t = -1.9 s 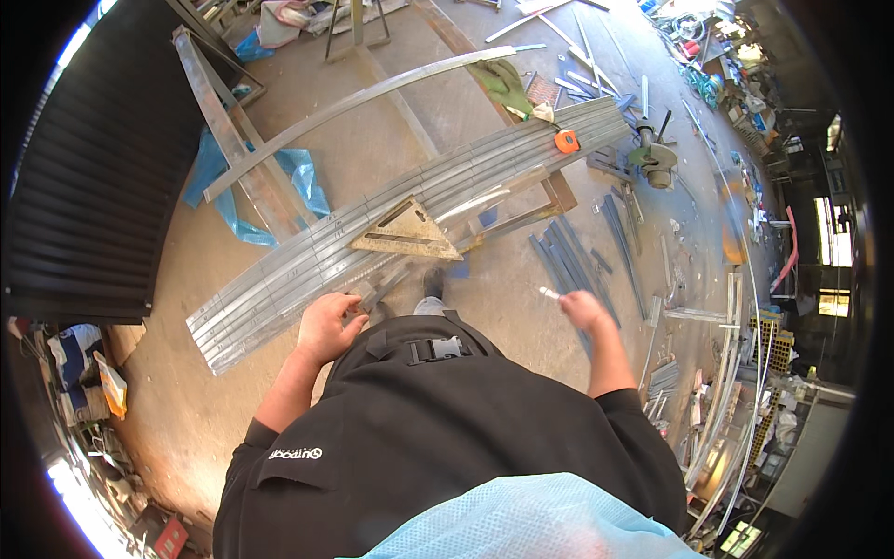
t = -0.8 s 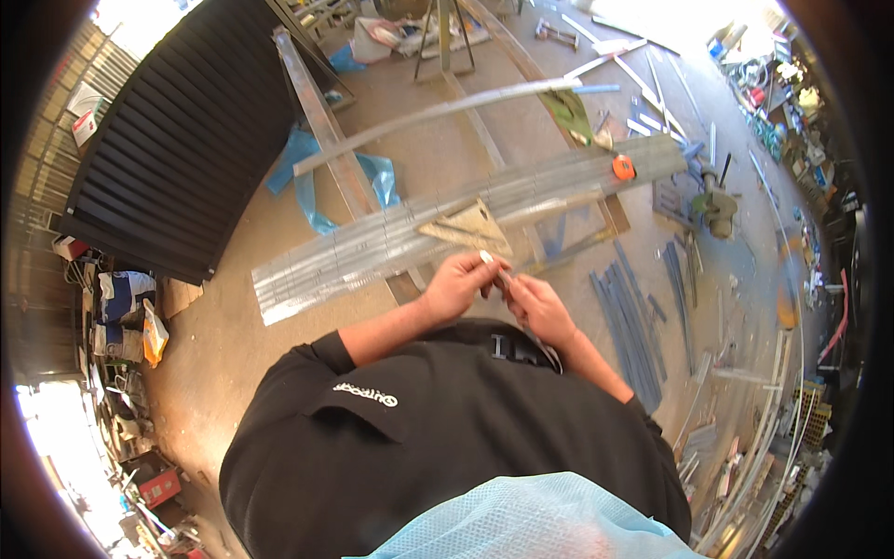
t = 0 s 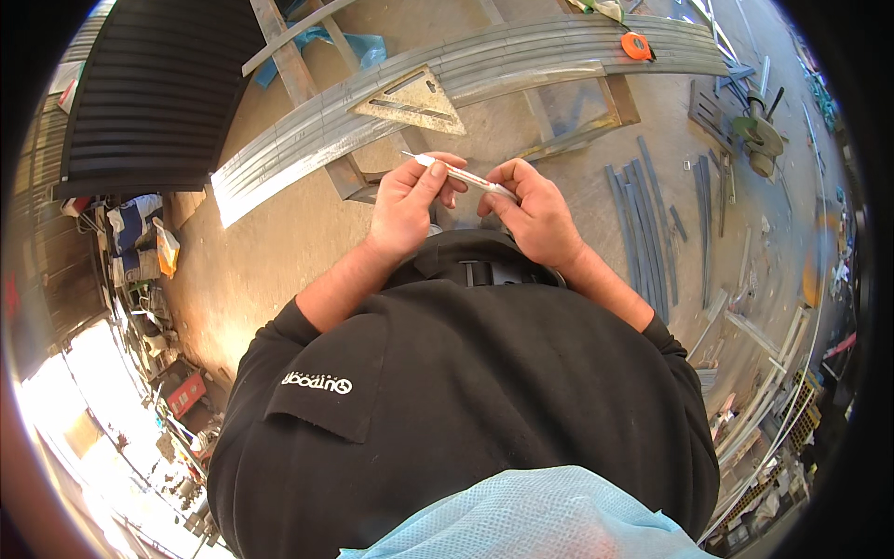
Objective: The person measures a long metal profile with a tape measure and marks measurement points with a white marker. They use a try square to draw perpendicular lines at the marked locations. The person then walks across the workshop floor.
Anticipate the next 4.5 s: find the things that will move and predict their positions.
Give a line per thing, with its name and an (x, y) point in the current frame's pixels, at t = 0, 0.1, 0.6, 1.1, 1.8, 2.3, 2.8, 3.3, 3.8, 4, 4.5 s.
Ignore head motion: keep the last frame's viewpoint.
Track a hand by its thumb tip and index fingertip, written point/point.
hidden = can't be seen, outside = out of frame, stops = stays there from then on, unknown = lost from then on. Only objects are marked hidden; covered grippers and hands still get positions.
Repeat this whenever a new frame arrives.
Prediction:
white marker pen: (462, 175) (463, 176) (464, 148) (501, 137) (512, 113) (517, 120) (497, 123) (486, 120) (475, 117) (469, 116) (461, 122)
triangular metal try square: (415, 103) (415, 103) (415, 103) (415, 103) (424, 111) (417, 136) (423, 140) stops
left hand: (437, 162)/(461, 163) (444, 165)/(467, 168) (435, 148)/(465, 149) (431, 157)/(430, 112) (417, 143)/(414, 90) (394, 160)/(406, 115) (400, 159)/(414, 118) (398, 163)/(416, 121) (398, 163)/(414, 124) (400, 163)/(412, 122) (408, 162)/(408, 122)
right hand: (491, 195)/(490, 189) (487, 194)/(486, 185) (490, 142)/(486, 140) (505, 134)/(498, 125) (507, 118)/(504, 106) (512, 126)/(509, 113) (493, 130)/(488, 116) (481, 126)/(476, 112) (469, 124)/(467, 112) (464, 123)/(461, 110) (454, 126)/(452, 111)

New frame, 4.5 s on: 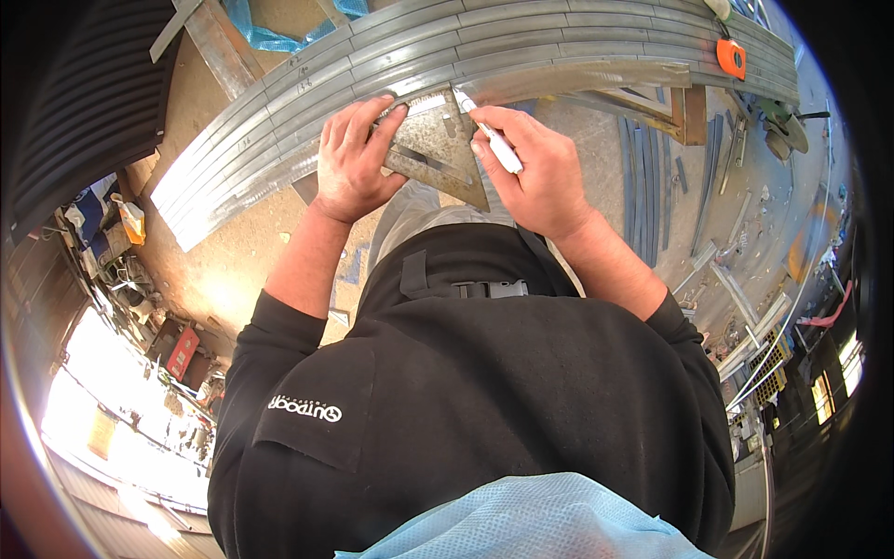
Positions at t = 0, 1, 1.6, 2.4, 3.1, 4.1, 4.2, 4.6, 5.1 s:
white marker pen: (492, 134) (480, 137) (524, 162) (485, 171) (466, 170) (446, 172) (444, 171) (420, 168) (390, 167)
triangular metal try square: (432, 144) (430, 143) (409, 151) (354, 171) stops
left hand: (402, 157)/(403, 108) (404, 159)/(405, 109) (378, 170)/(380, 119) (336, 187)/(329, 141) (329, 191)/(324, 146) stops
right hand: (480, 140)/(479, 115) (469, 149)/(470, 121) (506, 164)/(509, 151) (474, 176)/(471, 159) (457, 177)/(454, 160) (435, 179)/(432, 161) (432, 177)/(429, 160) (413, 179)/(404, 156) (389, 184)/(376, 156)

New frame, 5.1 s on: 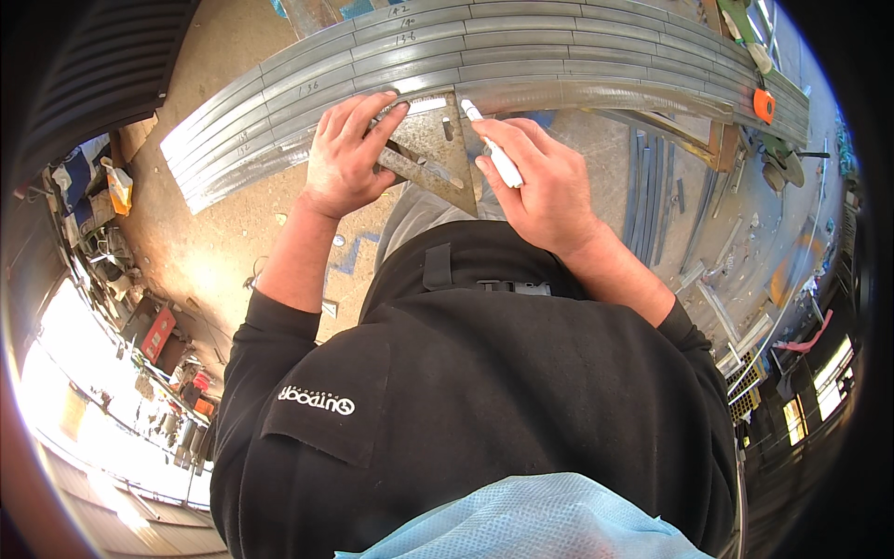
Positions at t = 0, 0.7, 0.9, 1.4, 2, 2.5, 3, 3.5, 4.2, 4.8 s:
white marker pen: (492, 143) (482, 143) (476, 145) (463, 146) (477, 165) (479, 143) (476, 149) (534, 162) (507, 182) (490, 183)
triangular metal try square: (430, 147) (430, 146) (431, 146) (429, 147) (429, 147) (429, 147) (428, 146) (407, 152) (358, 161) (355, 161)
left hand: (386, 156)/(405, 108) (387, 153)/(405, 107) (389, 154)/(406, 108) (385, 154)/(404, 108) (387, 155)/(403, 109) (388, 155)/(404, 109) (389, 156)/(403, 109) (358, 166)/(379, 116) (314, 176)/(329, 129) (313, 175)/(325, 129)
right hand: (483, 161)/(481, 128) (474, 162)/(474, 127) (467, 166)/(468, 130) (454, 171)/(456, 133) (461, 171)/(468, 150) (492, 163)/(468, 129) (462, 163)/(478, 156) (512, 164)/(521, 161) (482, 180)/(496, 177) (470, 182)/(481, 181)

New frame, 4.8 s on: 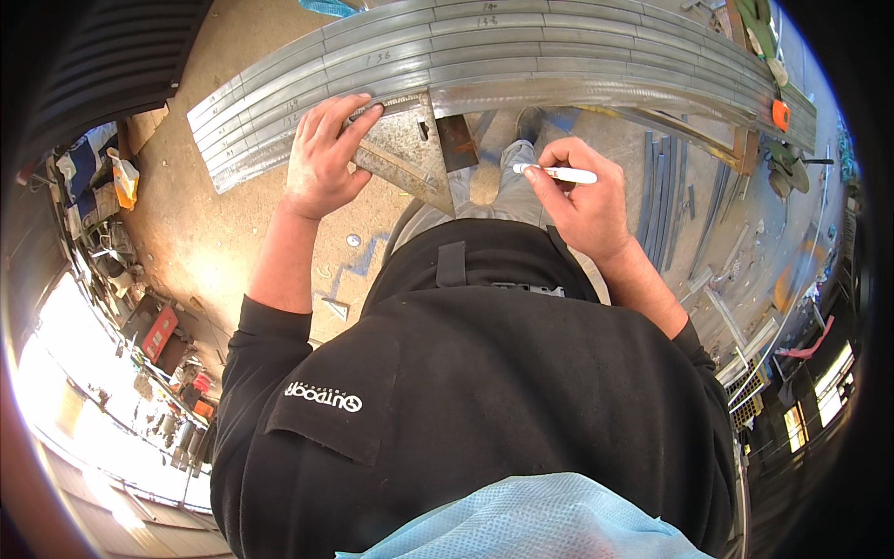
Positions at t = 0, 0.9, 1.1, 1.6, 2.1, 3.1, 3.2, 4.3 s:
white marker pen: (555, 172) (539, 167) (532, 162) (512, 151) (479, 132) (456, 140) (453, 139) (461, 138)
right hand: (534, 170)/(546, 169) (517, 165)/(529, 164) (507, 162)/(520, 158) (493, 148)/(499, 144) (476, 143)/(470, 114) (452, 154)/(448, 122) (448, 154)/(445, 123) (454, 146)/(448, 119)

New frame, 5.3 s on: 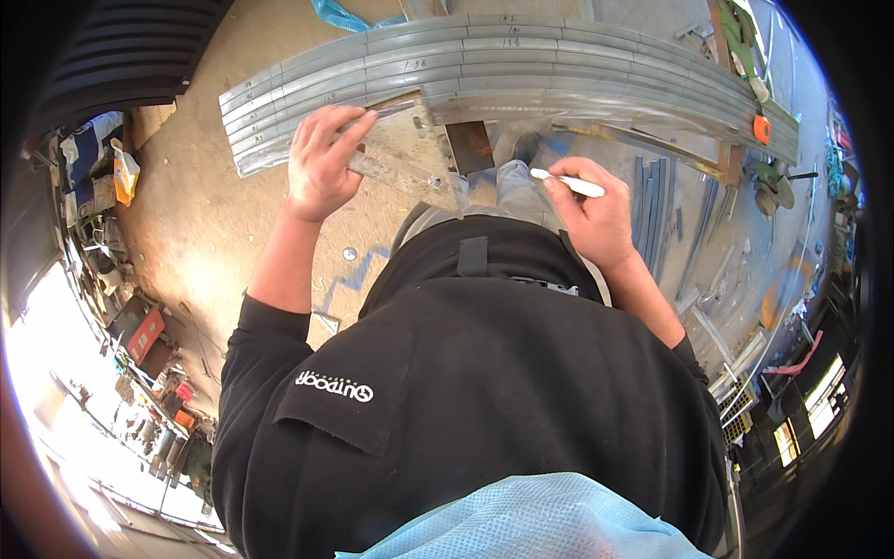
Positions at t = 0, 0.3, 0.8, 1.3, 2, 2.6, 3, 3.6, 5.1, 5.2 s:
white marker pen: (567, 182) (622, 200) (651, 239) (705, 287) (741, 363) (740, 390) (738, 395) (741, 385) (691, 251) (668, 251)
triangular metal try square: (405, 148) (375, 190) (471, 215) (474, 52) (434, 26) (428, 30) (425, 35) (435, 37) (450, 41) (461, 46)
left hand: (348, 150)/(372, 115) (339, 182)/(341, 153) (412, 218)/(415, 202) (381, 70)/(381, 57) (369, 31)/(368, 28) (373, 37)/(371, 32) (374, 41)/(369, 32) (381, 45)/(372, 36) (341, 70)/(327, 50) (334, 108)/(320, 90)
right hand: (551, 181)/(555, 177) (606, 196)/(606, 198) (640, 235)/(641, 241) (709, 284)/(705, 282) (750, 361)/(751, 365) (755, 383)/(750, 391) (757, 387)/(747, 394) (757, 386)/(745, 382) (691, 251)/(687, 255) (664, 245)/(659, 251)

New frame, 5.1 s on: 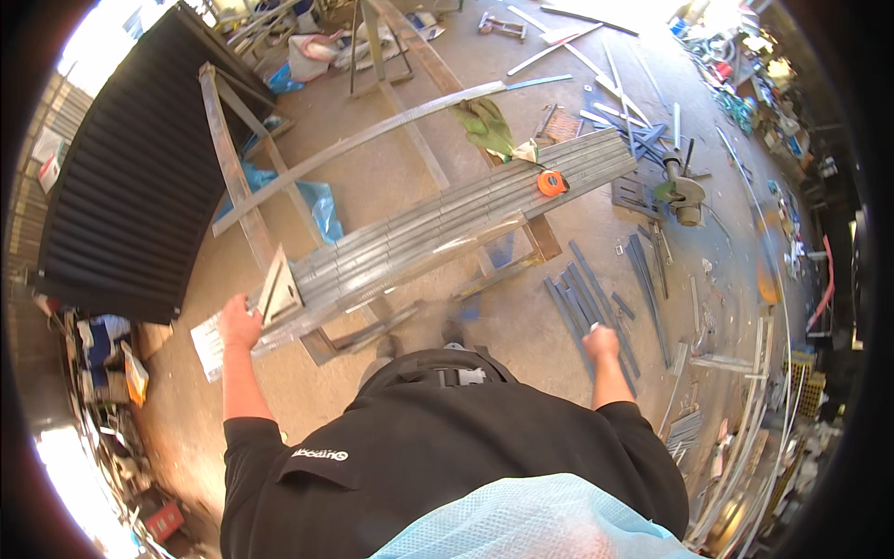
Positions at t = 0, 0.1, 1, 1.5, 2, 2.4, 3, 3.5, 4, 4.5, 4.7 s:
white marker pen: (594, 328) (584, 342) (421, 412) (456, 558) outside outside outside outside outside outside outside
triangular metal try square: (278, 291) (278, 294) (271, 335) hidden hidden hidden hidden hidden hidden hidden hidden
left hand: (255, 314)/(245, 301) (254, 339)/(245, 328) (439, 494)/(431, 490) outside/(445, 552) outside outside outside outside outside outside outside
right hand: (592, 329)/(593, 334) (576, 340)/(577, 348) (423, 420)/(418, 412) (464, 551)/outside (399, 536)/(397, 529) outside outside outside outside outside outside

